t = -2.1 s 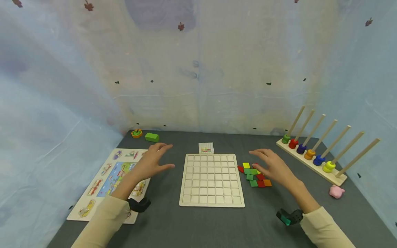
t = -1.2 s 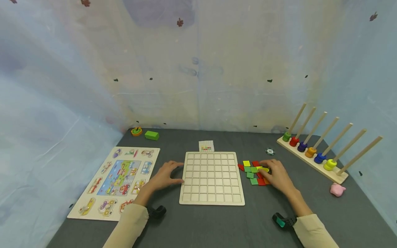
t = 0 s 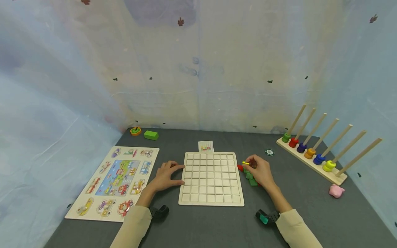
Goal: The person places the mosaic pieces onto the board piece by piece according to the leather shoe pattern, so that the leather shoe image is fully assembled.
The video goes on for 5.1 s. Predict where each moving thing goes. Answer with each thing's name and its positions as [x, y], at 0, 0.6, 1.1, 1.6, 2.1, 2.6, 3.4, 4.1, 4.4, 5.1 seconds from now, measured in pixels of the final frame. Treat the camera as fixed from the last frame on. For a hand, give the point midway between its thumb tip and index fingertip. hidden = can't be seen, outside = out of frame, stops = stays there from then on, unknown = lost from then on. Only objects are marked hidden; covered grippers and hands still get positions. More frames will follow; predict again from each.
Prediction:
yellow quarter-circle tile: [246, 163] [210, 167] [197, 172] [195, 175] stops
yellow quarter-circle tile: [266, 171] [266, 171] [266, 171] [266, 171] [266, 171] [266, 171] [266, 169] [237, 167] [216, 172] [210, 174]
right hand: [242, 165] [207, 168] [194, 171] [193, 174] [199, 172] [231, 170] [265, 171] [236, 166] [214, 170] [207, 173]

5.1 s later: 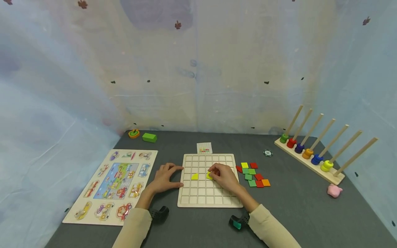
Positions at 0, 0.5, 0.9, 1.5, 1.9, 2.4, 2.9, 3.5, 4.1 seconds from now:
orange square tile: [266, 183] [266, 183] [266, 183] [266, 183] [266, 183] [268, 182] [255, 176] [213, 181] [195, 183]
right hand: [206, 175] [207, 177] [226, 172] [252, 174] [262, 180] [265, 184] [250, 178] [211, 180] [193, 181]

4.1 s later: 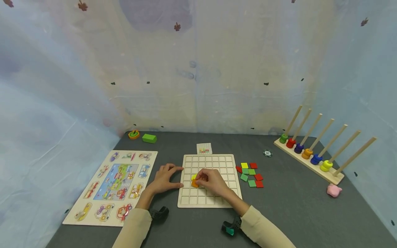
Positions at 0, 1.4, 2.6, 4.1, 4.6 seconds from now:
yellow square tile: [244, 165] [244, 165] [238, 163] [201, 184] [202, 184]
right hand: [193, 182] [217, 168] [238, 164] [200, 183] [200, 186]

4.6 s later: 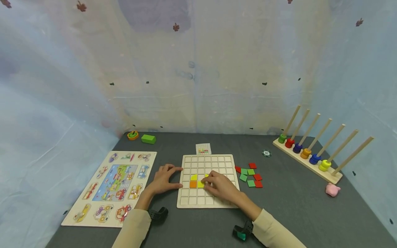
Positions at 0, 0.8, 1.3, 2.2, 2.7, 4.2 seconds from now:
green square tile: [244, 172] [244, 172] [244, 171] [244, 172] [229, 173] [193, 192]
right hand: [200, 186] [214, 179] [239, 173] [242, 172] [226, 174] [195, 188]

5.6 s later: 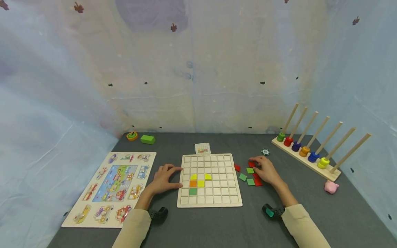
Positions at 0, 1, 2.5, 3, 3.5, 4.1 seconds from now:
red square tile: [252, 164] [214, 182] [201, 191] stops
right hand: [250, 165] [211, 184] [214, 180] [242, 171] [255, 173] [252, 174]

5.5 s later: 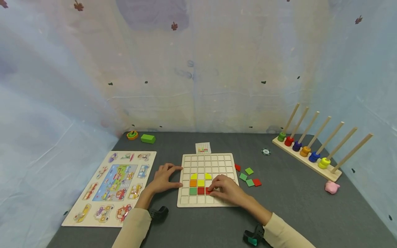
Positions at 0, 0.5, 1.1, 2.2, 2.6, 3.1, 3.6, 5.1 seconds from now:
green square tile: [243, 176] [243, 176] [243, 176] [217, 191] stops
green square tile: [250, 183] [250, 183] [250, 183] [250, 183] [250, 183] [250, 182] [250, 182] [225, 190]
right hand: [207, 195] [219, 182] [238, 176] [215, 195] [215, 194] [230, 183] [246, 184] [225, 193]

